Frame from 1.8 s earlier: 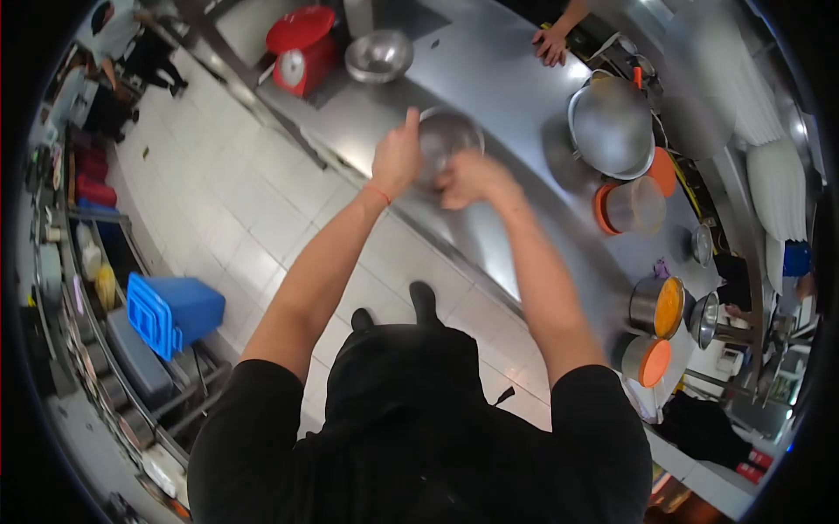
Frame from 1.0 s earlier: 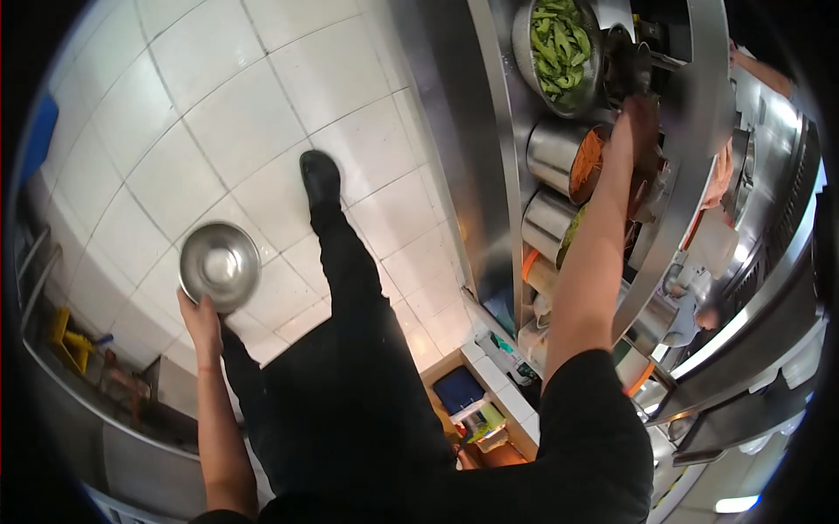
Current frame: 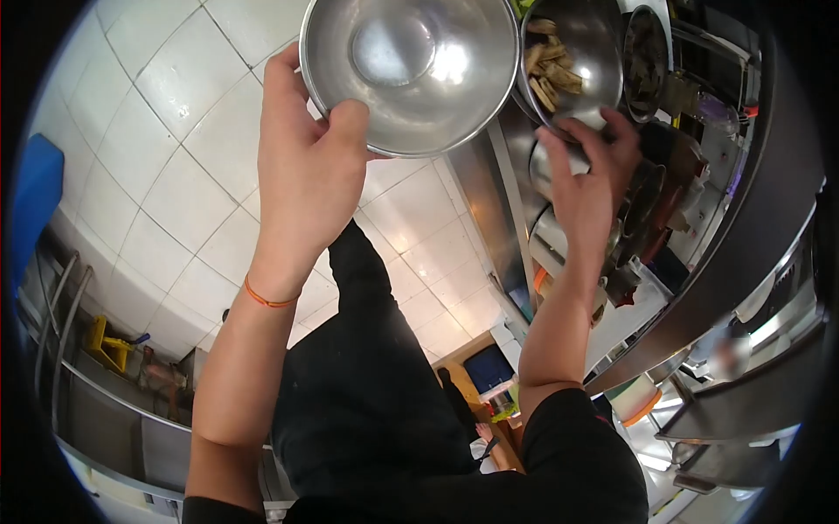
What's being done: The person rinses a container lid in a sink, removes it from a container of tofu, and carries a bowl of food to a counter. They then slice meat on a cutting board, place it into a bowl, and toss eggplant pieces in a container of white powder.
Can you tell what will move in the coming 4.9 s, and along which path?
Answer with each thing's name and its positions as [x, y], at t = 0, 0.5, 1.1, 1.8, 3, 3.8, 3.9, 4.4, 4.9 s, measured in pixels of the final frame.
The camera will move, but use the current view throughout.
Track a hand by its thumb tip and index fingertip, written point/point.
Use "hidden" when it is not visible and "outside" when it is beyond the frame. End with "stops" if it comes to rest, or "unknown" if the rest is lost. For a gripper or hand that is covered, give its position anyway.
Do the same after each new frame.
steel mixing bowl: [409, 59] [382, 23] [659, 32] hidden hidden hidden [101, 27] hidden hidden
steel bowl with a few eggplant strips: [572, 63] [555, 56] stops
left hand: [355, 100]/[338, 52] [291, 43]/[297, 1] outside [711, 87]/[706, 61] unknown
right hand: [565, 134]/[589, 118] [627, 46]/[638, 29] [637, 56]/[656, 36] [655, 94]/[672, 79] [626, 133]/[638, 125] [603, 123]/[612, 119] [584, 120]/[591, 112] unknown

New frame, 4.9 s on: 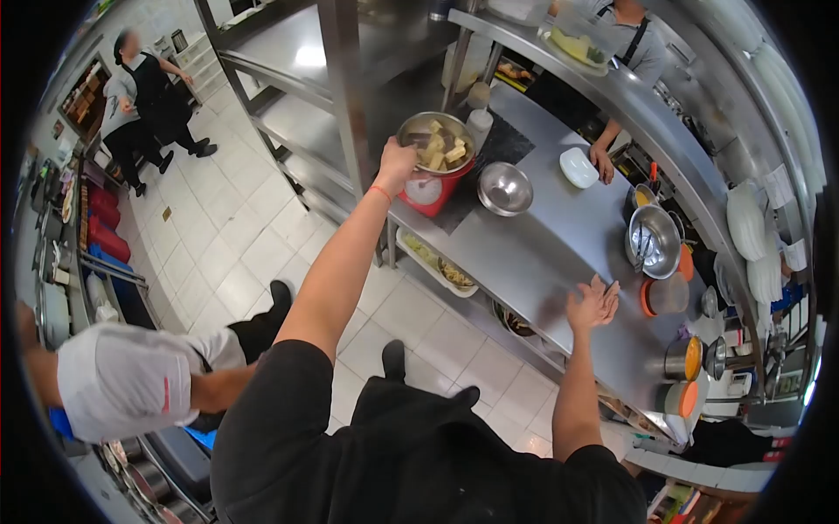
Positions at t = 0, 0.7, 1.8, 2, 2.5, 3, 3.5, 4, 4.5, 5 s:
steel mixing bowl: [435, 143] [437, 145] [454, 364] [454, 356] [472, 338] [477, 332] [475, 329] [429, 345] [438, 149] [441, 144]
translucent squeeze bottle: [478, 128] [478, 128] [478, 128] [478, 128] [478, 128] [478, 128] [478, 128] [478, 128] [479, 122] [534, 115]
bunch of eggplant chunks: [440, 147] [437, 149] [453, 360] [453, 352] [470, 335] [475, 329] [474, 326] [432, 338] [438, 150] [442, 147]
left hand: [416, 147]/[412, 138] [415, 154]/[400, 140] [441, 377]/[436, 373] [441, 369]/[438, 363] [462, 352]/[455, 350] [468, 348]/[462, 344] [467, 341]/[460, 339] [411, 356]/[408, 349] [423, 162]/[413, 160] [425, 156]/[415, 157]
right hand: [575, 290]/[581, 285] [533, 313]/[540, 299] [546, 269]/[553, 257] [546, 272]/[552, 262] [552, 273]/[559, 260] [549, 262]/[553, 253] [552, 277]/[557, 270] [431, 361]/[422, 343] [471, 137]/[484, 112] [543, 108]/[553, 99]

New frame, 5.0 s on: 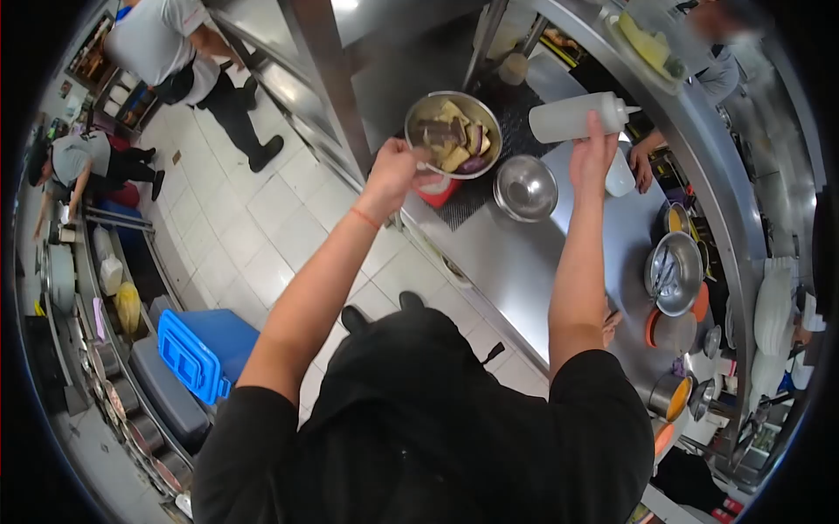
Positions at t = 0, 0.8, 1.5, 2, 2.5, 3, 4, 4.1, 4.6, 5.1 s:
steel mixing bowl: [452, 135] [451, 139] [461, 141] [454, 150] [281, 349] [284, 510] outside outside outside outside
translucent squeeze bottle: [577, 118] [533, 147] [611, 123] [538, 133] hidden hidden hidden hidden hidden hidden
bunch of eggplant chunks: [452, 139] [453, 143] [460, 148] [455, 157] [288, 349] [284, 509] outside outside outside outside
left hand: [429, 148]/[419, 146] [428, 147]/[415, 142] [432, 146]/[419, 141] [421, 164]/[408, 160] [275, 372]/[269, 367] [300, 517]/[301, 521] outside outside outside outside
right hand: [589, 112]/[603, 100] [542, 183]/[542, 136] [586, 132]/[581, 126] [527, 169]/[544, 122] [479, 107]/[495, 98] [259, 440]/[251, 435] [197, 520]/[198, 520] [198, 510]/[199, 512] [206, 508]/[208, 512] [199, 510]/[195, 507]

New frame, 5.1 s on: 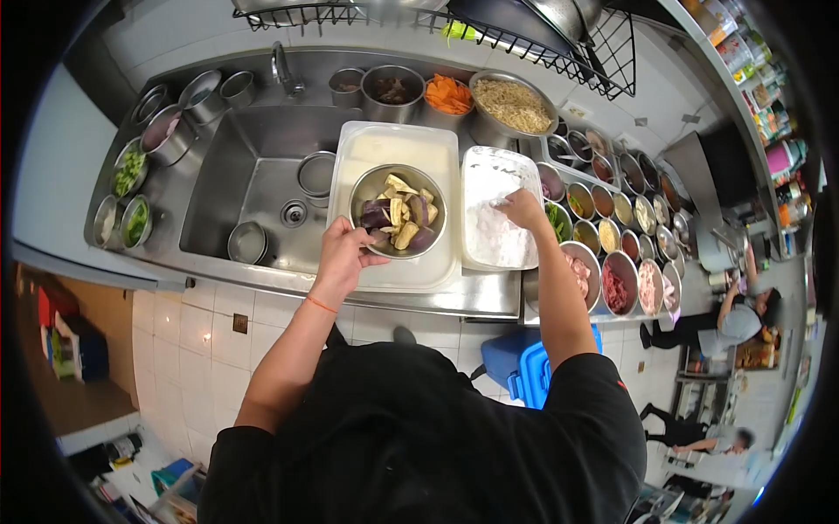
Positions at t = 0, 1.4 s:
steel mixing bowl: [397, 211] [235, 148]
bunch of eggplant chunks: [399, 215] [236, 153]
small powder scoop: [499, 206] [244, 118]
left hand: [369, 235]/[358, 230] [221, 167]/[216, 166]
right hand: [504, 206]/[509, 200] [251, 122]/[243, 118]

